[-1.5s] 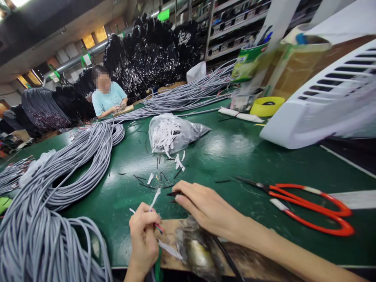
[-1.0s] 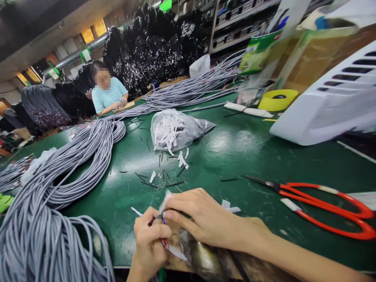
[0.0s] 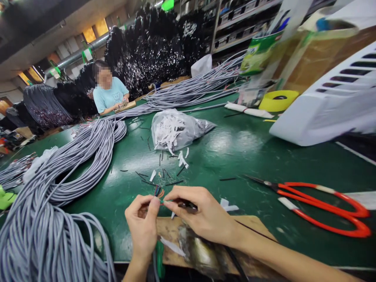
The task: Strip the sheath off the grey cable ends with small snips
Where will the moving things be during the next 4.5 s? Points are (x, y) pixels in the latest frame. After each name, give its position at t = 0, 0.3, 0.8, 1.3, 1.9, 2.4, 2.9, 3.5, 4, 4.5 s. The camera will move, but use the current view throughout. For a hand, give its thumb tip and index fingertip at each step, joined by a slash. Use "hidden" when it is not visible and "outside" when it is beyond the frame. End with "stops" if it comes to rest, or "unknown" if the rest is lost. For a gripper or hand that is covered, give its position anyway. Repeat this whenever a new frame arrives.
grey cable: (156, 197) (153, 211) (158, 200) (159, 202) (144, 215) (147, 206) (149, 197) (151, 198) (160, 199) (162, 200)
small black snips: (187, 205) (187, 201) (186, 196) (190, 202) (219, 183) (231, 183) stops
red-handled scissors: (311, 204) (311, 204) (311, 204) (311, 204) (311, 204) (283, 183) (248, 186) (189, 200) (185, 203) (183, 202)
left hand: (158, 197)/(159, 202) (153, 195)/(155, 196) (162, 198)/(161, 204) (165, 199)/(162, 203) (148, 205)/(143, 202) unknown
right hand: (166, 202)/(166, 210) (165, 198)/(167, 207) (161, 193)/(167, 204) (163, 195)/(164, 203) (198, 185)/(202, 184) (275, 183)/(269, 187) (222, 184)/(218, 180) (176, 196)/(189, 199) (172, 197)/(177, 201) (174, 196)/(176, 200)

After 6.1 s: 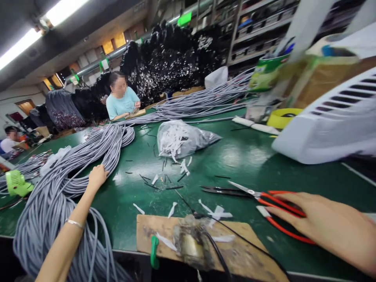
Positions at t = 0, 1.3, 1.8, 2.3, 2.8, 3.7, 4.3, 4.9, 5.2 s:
grey cable: hidden (132, 209) (168, 197) (163, 194) (163, 194) (167, 196) (163, 195) stops
thin black pick: hidden (168, 172) (169, 176) (171, 181) hidden hidden hidden hidden hidden
left hand: (110, 168)/(109, 167) (135, 213)/(138, 207) (166, 199)/(171, 199) (163, 194)/(169, 190) (162, 195)/(169, 191) (167, 198)/(173, 192) (162, 195)/(169, 193) stops

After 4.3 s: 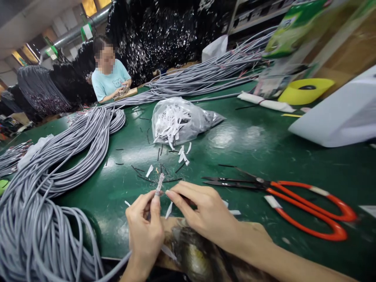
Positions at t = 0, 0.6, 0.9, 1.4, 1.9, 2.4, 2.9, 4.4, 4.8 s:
right hand: (169, 190)/(168, 202) (168, 204)/(171, 220) (170, 189)/(171, 201) (168, 190)/(171, 204) (169, 197)/(166, 204) (168, 199)/(160, 202) (172, 195)/(167, 201) (168, 194)/(167, 205) (168, 201)/(165, 212)

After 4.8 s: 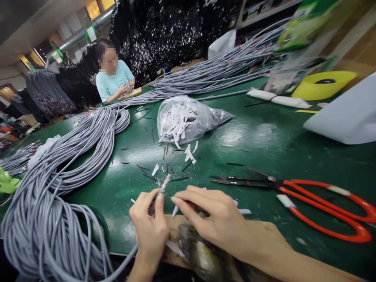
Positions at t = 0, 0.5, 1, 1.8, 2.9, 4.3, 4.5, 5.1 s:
grey cable: (159, 196) (162, 196) (157, 192) (140, 185) (149, 188) (161, 209) (159, 209) (159, 199)
left hand: (159, 195)/(165, 192) (165, 198)/(169, 192) (156, 193)/(166, 197) (146, 185)/(151, 199) (155, 188)/(157, 190) (166, 193)/(166, 201) (163, 189)/(161, 200) (159, 196)/(163, 206)
right hand: (174, 198)/(171, 209) (174, 192)/(172, 204) (177, 188)/(174, 195) (177, 229)/(179, 244) (170, 187)/(163, 188) (165, 188)/(157, 188) (166, 191)/(161, 195) (167, 184)/(159, 193)

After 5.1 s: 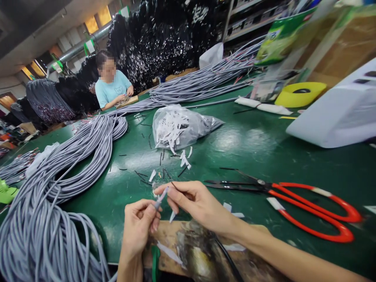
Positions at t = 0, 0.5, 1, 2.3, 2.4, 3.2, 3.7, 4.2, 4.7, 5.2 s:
grey cable: (157, 205) (149, 207) (151, 198) (156, 199) (158, 200) (160, 198) (163, 209) (156, 215) (151, 205) (162, 207)
thin black pick: (175, 187) hidden hidden hidden hidden (185, 208) (186, 201) (187, 195) (187, 189) hidden
left hand: (156, 202)/(161, 212) (148, 203)/(153, 218) (153, 199)/(155, 188) (156, 201)/(160, 197) (158, 202)/(163, 198) (163, 197)/(167, 207) (164, 205)/(171, 209) (157, 192)/(160, 200) (154, 204)/(161, 220) (160, 205)/(170, 205)
right hand: (163, 190)/(157, 199) (167, 192)/(156, 196) (168, 190)/(170, 195) (163, 197)/(163, 195) (166, 195)/(163, 200) (168, 195)/(166, 201) (170, 180)/(171, 188) (159, 204)/(151, 211) (172, 179)/(166, 184) (166, 189)/(175, 205)

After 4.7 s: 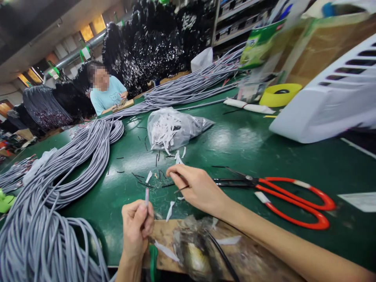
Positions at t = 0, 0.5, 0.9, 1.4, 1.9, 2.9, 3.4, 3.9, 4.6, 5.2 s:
grey cable: (146, 205) (157, 206) (165, 209) (154, 201) (147, 198) (150, 197) (152, 198) (153, 198) (172, 207) (154, 199)
left hand: (149, 204)/(156, 219) (156, 204)/(165, 205) (160, 211)/(173, 206) (153, 201)/(163, 202) (145, 197)/(156, 205) (152, 196)/(160, 207) (154, 198)/(162, 211) (152, 196)/(160, 212) (164, 206)/(173, 214) (153, 200)/(161, 211)
right hand: (167, 179)/(162, 185) (160, 189)/(170, 204) (161, 188)/(183, 204) (164, 189)/(165, 193) (159, 195)/(160, 209) (165, 217)/(162, 229) (160, 193)/(161, 208) (159, 196)/(163, 213) (168, 178)/(176, 196) (159, 195)/(170, 211)

